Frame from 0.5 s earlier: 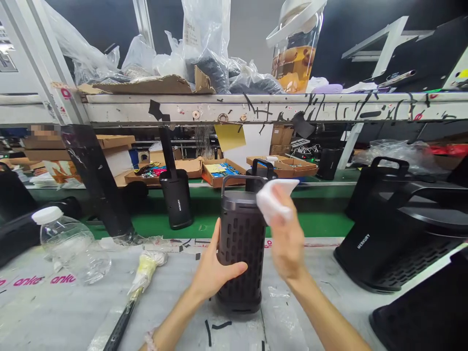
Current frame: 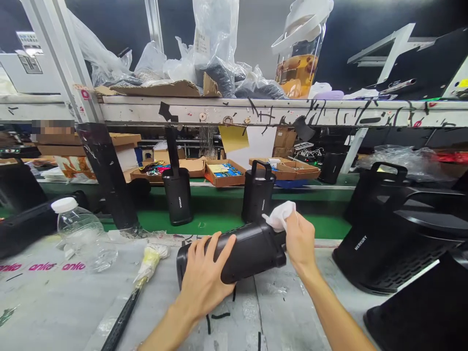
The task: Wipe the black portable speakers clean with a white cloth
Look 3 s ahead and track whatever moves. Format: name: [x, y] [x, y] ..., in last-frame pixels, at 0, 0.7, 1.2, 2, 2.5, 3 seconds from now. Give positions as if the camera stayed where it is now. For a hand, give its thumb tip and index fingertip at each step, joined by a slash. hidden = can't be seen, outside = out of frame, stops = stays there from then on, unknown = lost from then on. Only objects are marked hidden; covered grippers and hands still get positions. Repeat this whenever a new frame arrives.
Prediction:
black portable speaker: [234, 253] [240, 267] [237, 261] [240, 270] [249, 291] [249, 283]
white cloth: [280, 215] [302, 245] [309, 271] [248, 260] [305, 274] [313, 285]
left hand: [225, 269]/[233, 237] [185, 245]/[201, 247] [192, 243]/[196, 246] [190, 250]/[194, 234] [187, 306]/[198, 246] [192, 254]/[200, 239]
right hand: [288, 208]/[284, 222] [311, 239]/[311, 261] [307, 273]/[305, 290] [223, 284]/[212, 258] [304, 263]/[297, 278] [311, 270]/[313, 284]

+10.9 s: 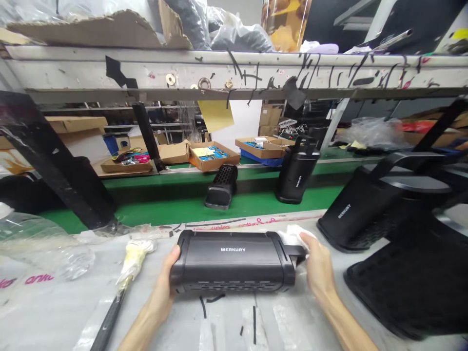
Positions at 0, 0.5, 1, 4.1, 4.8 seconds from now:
black portable speaker: [234, 261] [241, 266] [238, 272] hidden [227, 258]
white cloth: [297, 239] [207, 251] [315, 284] [184, 280] [246, 263]
left hand: [176, 244]/[188, 248] [176, 250]/[189, 251] [174, 258]/[185, 237] unknown
right hand: [304, 233]/[294, 234] [191, 284]/[186, 252] [309, 253]/[306, 276] [195, 280]/[177, 259] [245, 263]/[243, 229]

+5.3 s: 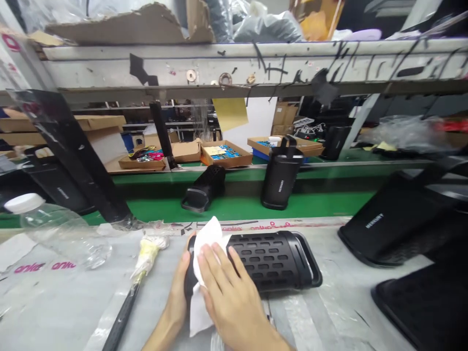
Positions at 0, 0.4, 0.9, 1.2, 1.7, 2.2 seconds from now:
black portable speaker: [245, 263] [246, 262] [242, 262] [236, 261] [244, 266] [257, 264]
white cloth: [207, 263] [306, 252] [305, 253] [282, 222] [334, 261] [313, 249]
right hand: [212, 279]/[202, 254] [324, 248]/[314, 234] [299, 234]/[291, 248] [291, 256]/[281, 231] [337, 254]/[335, 264] [318, 247]/[321, 248]

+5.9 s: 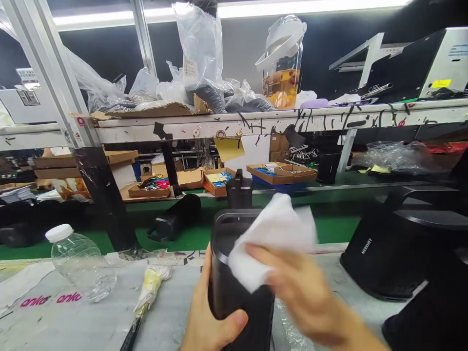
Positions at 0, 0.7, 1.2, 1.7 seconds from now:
black portable speaker: [241, 283] [229, 279] [229, 274] [238, 298]
white cloth: [272, 237] [279, 243] [287, 253] [246, 257]
left hand: [243, 310]/[215, 244] [222, 273]/[207, 237] [227, 299]/[193, 252] [226, 307]/[207, 266]
right hand: [266, 272]/[248, 249] [297, 235]/[282, 224] [312, 238]/[297, 234] [239, 273]/[228, 276]

